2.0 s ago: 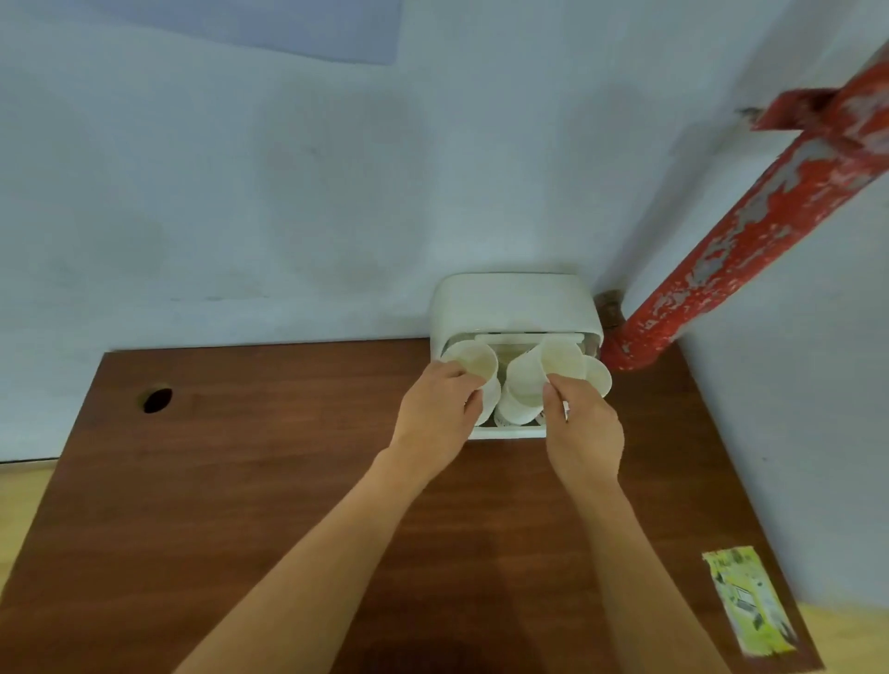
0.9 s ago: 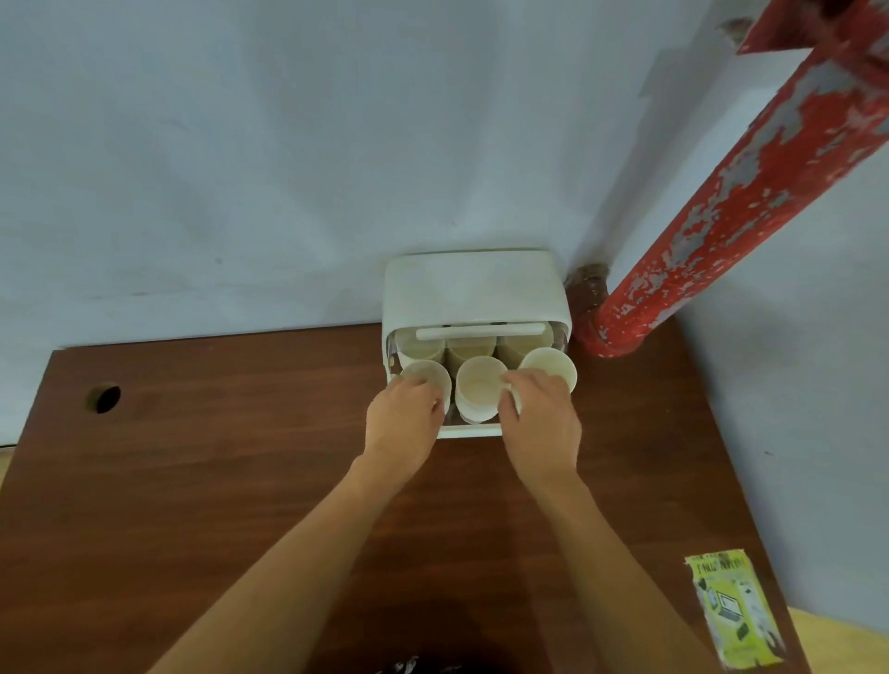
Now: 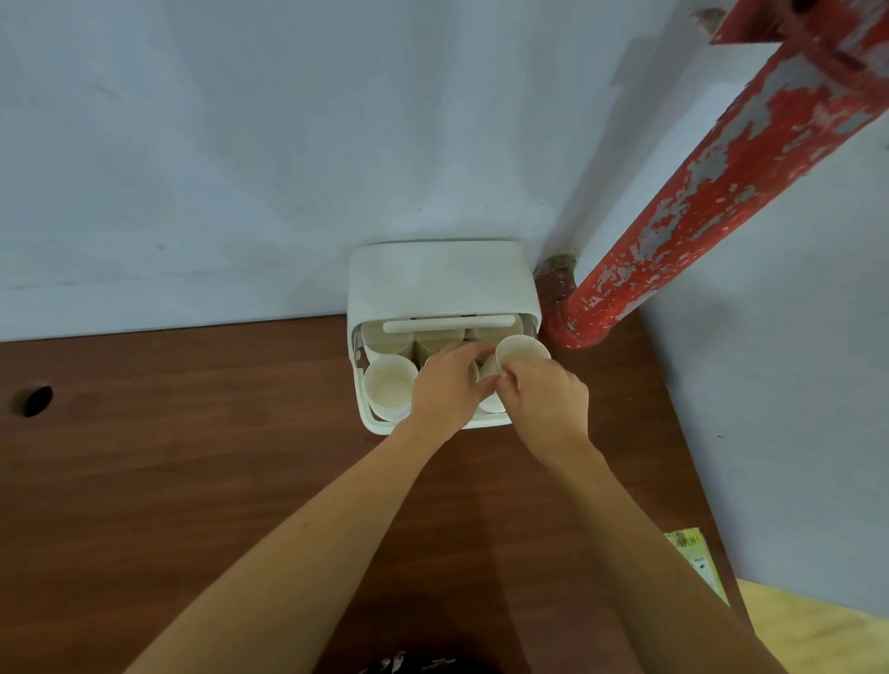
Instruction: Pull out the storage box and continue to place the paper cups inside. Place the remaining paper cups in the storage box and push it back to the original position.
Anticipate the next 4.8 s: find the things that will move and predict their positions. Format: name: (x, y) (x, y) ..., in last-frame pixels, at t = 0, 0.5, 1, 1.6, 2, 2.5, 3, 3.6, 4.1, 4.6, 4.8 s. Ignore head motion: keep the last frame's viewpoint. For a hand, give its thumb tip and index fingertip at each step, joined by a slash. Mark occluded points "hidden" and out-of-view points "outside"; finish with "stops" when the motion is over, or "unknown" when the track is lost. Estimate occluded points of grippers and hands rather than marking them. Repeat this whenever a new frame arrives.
white paper cup: (440, 387) (440, 387) (440, 387) (440, 387) (440, 387) (440, 387) (440, 387) (440, 387) (441, 373) (440, 355) (440, 355)
white paper cup: (520, 357) (453, 355) (391, 359) (395, 383) (395, 382) (398, 382) (391, 386) (391, 360) (384, 373) (373, 378) (367, 385)
stack of paper cups: (495, 400) (495, 400) (495, 400) (500, 380) (501, 375) (488, 387) (501, 379) (492, 353) (495, 353) (495, 353) (488, 360)
left hand: (503, 372)/(497, 351) (393, 364)/(399, 346) (362, 384)/(357, 347) (404, 393)/(380, 358) (402, 392)/(374, 355) (400, 382)/(393, 320) (390, 392)/(369, 393) (390, 370)/(376, 366) (388, 383)/(373, 366) (383, 379)/(354, 362) (397, 374)/(360, 309)
right hand: (511, 369)/(510, 382) (464, 381)/(455, 374) (399, 394)/(385, 378) (487, 394)/(488, 374) (491, 382)/(486, 375) (502, 345)/(487, 314) (496, 385)/(534, 367) (495, 348)/(500, 337) (449, 379)/(453, 375) (455, 386)/(464, 386) (494, 365)/(507, 331)

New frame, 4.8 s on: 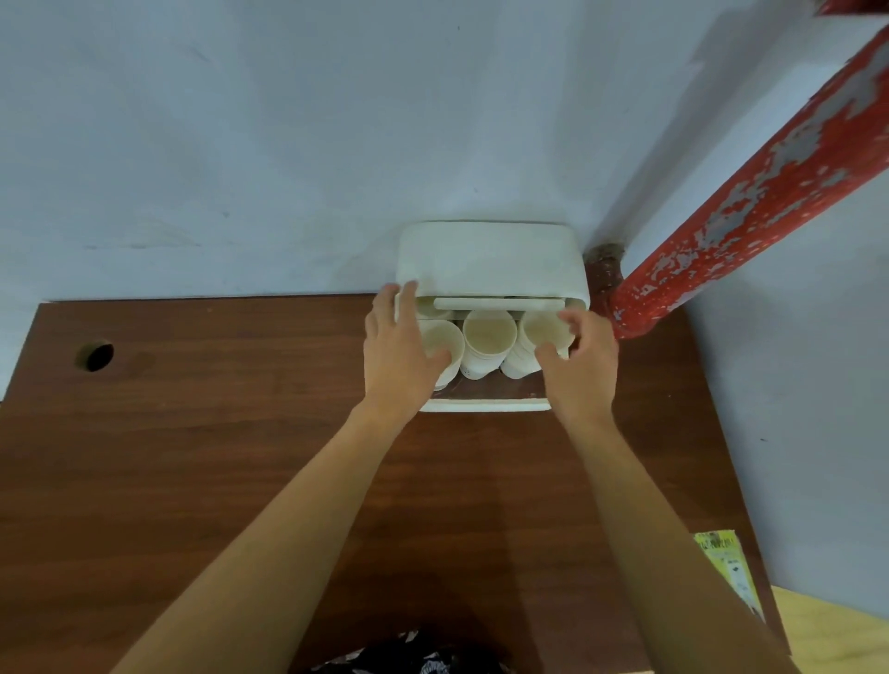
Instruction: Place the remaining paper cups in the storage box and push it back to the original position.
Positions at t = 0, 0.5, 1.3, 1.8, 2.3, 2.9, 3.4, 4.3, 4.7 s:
clear storage box lid with white handle: (499, 303) (495, 304) (493, 319) (493, 325) (493, 336) (492, 338) (496, 333) (495, 342) (490, 336)
left hand: (444, 350)/(413, 284) (452, 383)/(448, 287) (438, 368)/(450, 314) (431, 358)/(444, 331) (433, 372)/(441, 348) (438, 382)/(433, 358) (456, 359)/(472, 336) (481, 367)/(475, 368) (439, 344)/(409, 358)
right hand: (542, 347)/(558, 313) (551, 345)/(542, 295) (551, 347)/(538, 317) (554, 353)/(547, 329) (538, 371)/(548, 349) (533, 373)/(547, 354) (549, 365)/(555, 346) (524, 379)/(548, 369) (546, 343)/(595, 338)

